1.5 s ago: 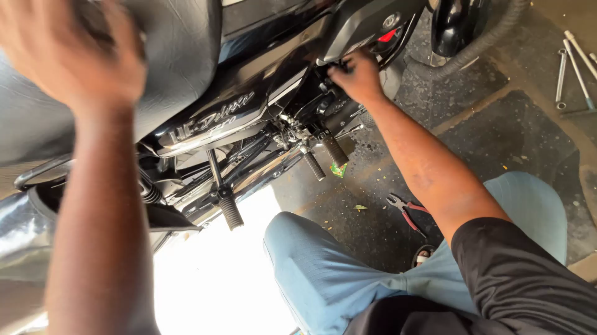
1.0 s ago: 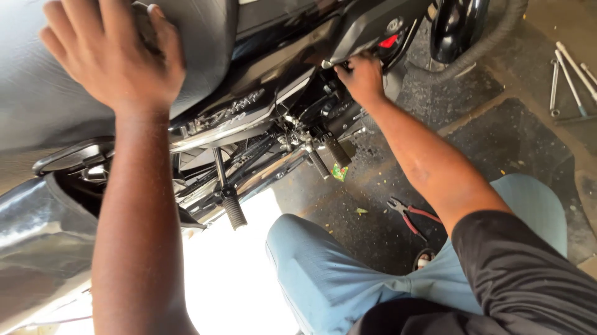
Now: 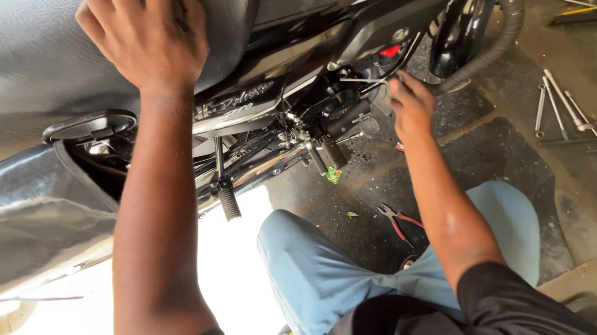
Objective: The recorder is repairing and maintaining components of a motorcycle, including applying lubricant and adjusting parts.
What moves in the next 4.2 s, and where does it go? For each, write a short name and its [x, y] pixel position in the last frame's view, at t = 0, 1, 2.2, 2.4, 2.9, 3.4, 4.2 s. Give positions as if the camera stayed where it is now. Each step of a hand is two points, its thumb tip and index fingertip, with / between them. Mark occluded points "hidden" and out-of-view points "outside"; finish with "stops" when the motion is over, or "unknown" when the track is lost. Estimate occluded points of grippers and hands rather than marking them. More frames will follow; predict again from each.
oil dipstick with black knob: [371, 81] [381, 155] [391, 200] [396, 203] [400, 179] [370, 138] hidden
dirty grey rag: [181, 19] [396, 203] [343, 156] [312, 151] [377, 186] [332, 236] [314, 237]
left hand: [177, 3]/outside [402, 182]/[412, 180] [332, 134]/[325, 121] [304, 129]/[294, 119] [388, 177]/[389, 163] [324, 214]/[333, 208] [303, 238]/[303, 211]
right hand: [395, 83]/[399, 74] [410, 191]/[406, 191] [379, 212]/[379, 190] [405, 219]/[401, 199] [388, 191]/[398, 179] [362, 149]/[359, 134] [331, 94]/[316, 82]

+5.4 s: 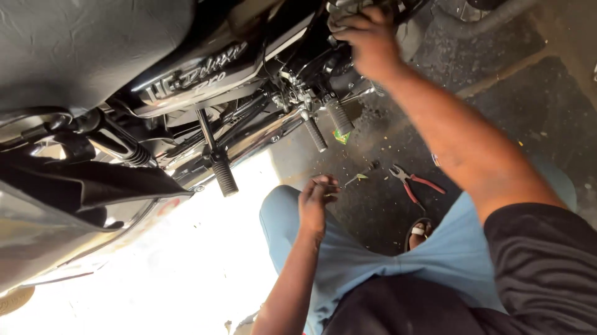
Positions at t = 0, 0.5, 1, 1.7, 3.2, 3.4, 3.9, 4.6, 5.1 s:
dirty grey rag: [350, 13] [367, 26] [316, 30] [347, 33] [341, 178] [333, 182] [343, 165] [328, 6] [342, 189]
left hand: [321, 178]/[327, 177] [362, 179]/[367, 176] [381, 184]/[384, 182] [341, 186]/[344, 181] [346, 174]/[340, 152] [338, 178]/[337, 169] [332, 151]/[339, 141] [331, 150]/[343, 144] [351, 182]/[349, 146]
right hand: [360, 30]/[343, 24] [357, 41]/[348, 22] [307, 62]/[305, 37] [362, 61]/[364, 46] [351, 168]/[354, 160] [354, 162]/[354, 160] [349, 159]/[347, 151] [329, 29]/[331, 4] [357, 171]/[353, 173]

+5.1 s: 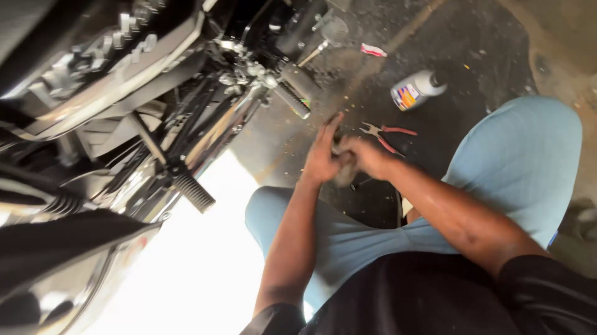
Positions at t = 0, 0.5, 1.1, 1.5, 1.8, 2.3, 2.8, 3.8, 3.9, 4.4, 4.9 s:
dirty grey rag: [345, 166] [340, 144] [305, 145] stops
grey engine oil bottle: [417, 90] [417, 90] [444, 69] [468, 71] [458, 82] [413, 97] [391, 102] [411, 132] [398, 137] [397, 144] [389, 125]
dark bottle cap with white liner: [437, 79] [437, 79] [458, 64] [514, 77] [496, 83] [410, 88] [401, 93] hidden hidden [431, 104] [423, 100]
left hand: [350, 155]/[337, 117] [354, 124]/[340, 110] [447, 91]/[426, 46] [454, 107]/[444, 48] [461, 112]/[440, 58] [434, 115]/[412, 69] [403, 115]/[385, 90] [408, 143]/[416, 127] [414, 138]/[414, 119] [396, 153]/[417, 127] [397, 135]/[413, 106]
right hand: [346, 143]/[342, 147] [452, 110]/[457, 66] [453, 93]/[459, 48] [439, 112]/[433, 68] [445, 109]/[434, 76] [425, 114]/[420, 74] [399, 101]/[398, 78] [433, 110]/[439, 97] [418, 106]/[421, 95] [446, 112]/[427, 108] [437, 113]/[416, 100]

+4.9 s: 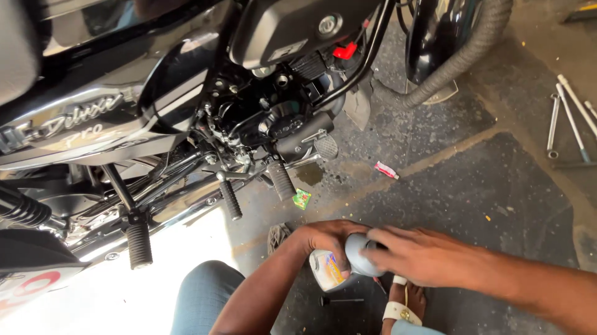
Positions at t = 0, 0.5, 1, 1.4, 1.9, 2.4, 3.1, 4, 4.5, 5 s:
grey engine oil bottle: [347, 259] [348, 247] [368, 201] stops
dark bottle cap with white liner: [373, 249] [406, 187] [403, 220] stops
left hand: [341, 275]/[373, 250] [337, 274]/[361, 238] [375, 219]/[366, 184] [374, 212]/[366, 185] [371, 207]/[366, 186] [372, 209]/[365, 187] [372, 208]/[366, 186] [379, 215]/[365, 185] stops
right hand: [382, 270]/[368, 246] [403, 198]/[400, 180] [402, 191]/[406, 175] [369, 206]/[376, 192] [366, 202]/[373, 194] [366, 201]/[373, 195] [364, 201]/[373, 195] [379, 194]/[374, 193] [372, 188]/[373, 182] [372, 192]/[382, 183]

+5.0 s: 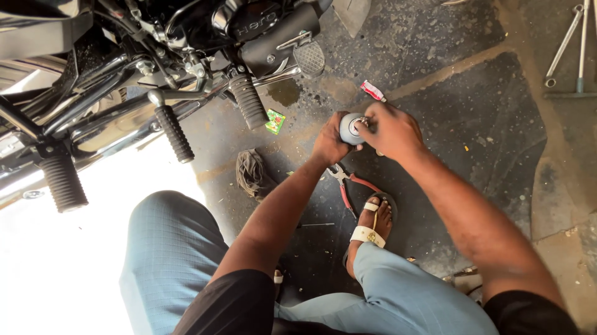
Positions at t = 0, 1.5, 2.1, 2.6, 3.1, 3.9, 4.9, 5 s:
grey engine oil bottle: [353, 129] [374, 102] outside outside outside outside outside outside
left hand: [362, 147]/[349, 116] [356, 138]/[350, 66] [297, 118]/[295, 82] [293, 121]/[293, 99] [293, 123]/[290, 98] [291, 119]/[290, 104] stops
right hand: [358, 126]/[371, 115] [357, 136]/[382, 83] [317, 20]/outside [319, 5]/outside [327, 11]/outside outside outside outside

